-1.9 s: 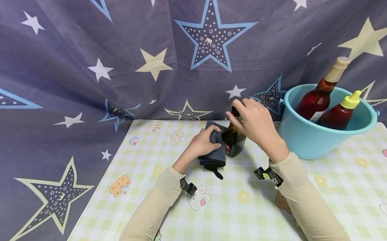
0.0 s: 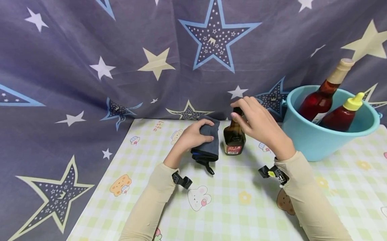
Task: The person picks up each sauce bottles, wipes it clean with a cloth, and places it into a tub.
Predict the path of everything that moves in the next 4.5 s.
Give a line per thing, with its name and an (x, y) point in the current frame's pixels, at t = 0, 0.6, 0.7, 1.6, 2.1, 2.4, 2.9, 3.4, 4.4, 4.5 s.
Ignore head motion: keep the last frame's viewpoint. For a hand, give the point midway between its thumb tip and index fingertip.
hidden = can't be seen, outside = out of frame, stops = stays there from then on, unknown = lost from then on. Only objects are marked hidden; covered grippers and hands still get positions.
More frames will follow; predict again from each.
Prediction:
folded dark gray cloth: (207, 140) (207, 140) (207, 140) (222, 129) (222, 133) (221, 134) (217, 137) (213, 140) (213, 146) (214, 146)
small dark glass sauce bottle: (235, 135) (233, 136) (233, 136) (240, 141) (239, 140) (239, 140) (236, 138) stops
left hand: (209, 131) (211, 130) (210, 130) (220, 116) (223, 121) (223, 123) (221, 128) (218, 132) (217, 137) (217, 137)

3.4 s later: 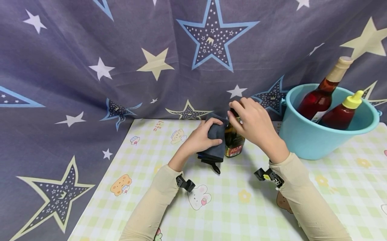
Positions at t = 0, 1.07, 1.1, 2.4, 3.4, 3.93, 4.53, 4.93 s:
folded dark gray cloth: (213, 139) (213, 145) (213, 145) (210, 123) (219, 133) (216, 135) (213, 137) (212, 140)
left hand: (218, 132) (216, 137) (216, 137) (210, 113) (221, 121) (220, 126) (217, 129) (215, 132)

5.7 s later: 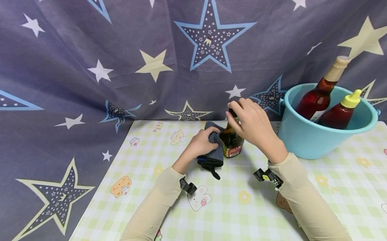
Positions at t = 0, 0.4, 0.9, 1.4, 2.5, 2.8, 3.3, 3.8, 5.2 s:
folded dark gray cloth: (212, 146) (212, 148) (211, 147) (207, 126) (219, 134) (217, 136) (215, 138) (213, 139) (212, 141)
left hand: (214, 138) (215, 139) (214, 139) (207, 116) (220, 122) (219, 125) (218, 128) (217, 130) (215, 132)

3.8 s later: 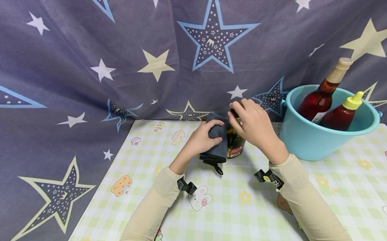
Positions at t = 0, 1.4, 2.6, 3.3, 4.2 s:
folded dark gray cloth: (215, 139) (213, 142) (213, 146) (213, 148) (211, 129)
left hand: (218, 131) (216, 132) (216, 137) (215, 139) (212, 119)

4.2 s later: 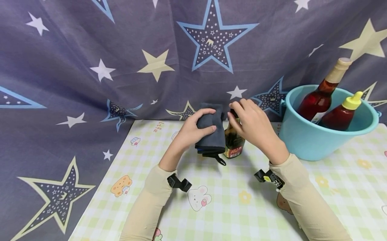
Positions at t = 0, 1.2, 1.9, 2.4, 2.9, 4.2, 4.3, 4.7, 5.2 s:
folded dark gray cloth: (210, 129) (219, 135) (214, 139) (213, 141) (212, 143) (204, 140) (203, 140) (201, 138) (202, 137)
left hand: (211, 119) (221, 125) (218, 131) (216, 133) (215, 135) (208, 132) (207, 130) (205, 128) (205, 127)

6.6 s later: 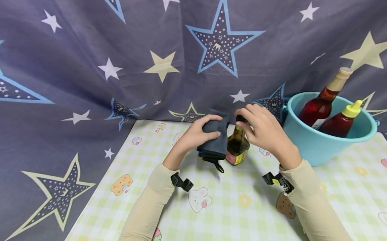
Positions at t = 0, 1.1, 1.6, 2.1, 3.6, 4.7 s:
folded dark gray cloth: (214, 136) (225, 135) (222, 138) (218, 141) (216, 144) (214, 152)
left hand: (216, 126) (227, 122) (226, 127) (224, 132) (220, 137) (219, 146)

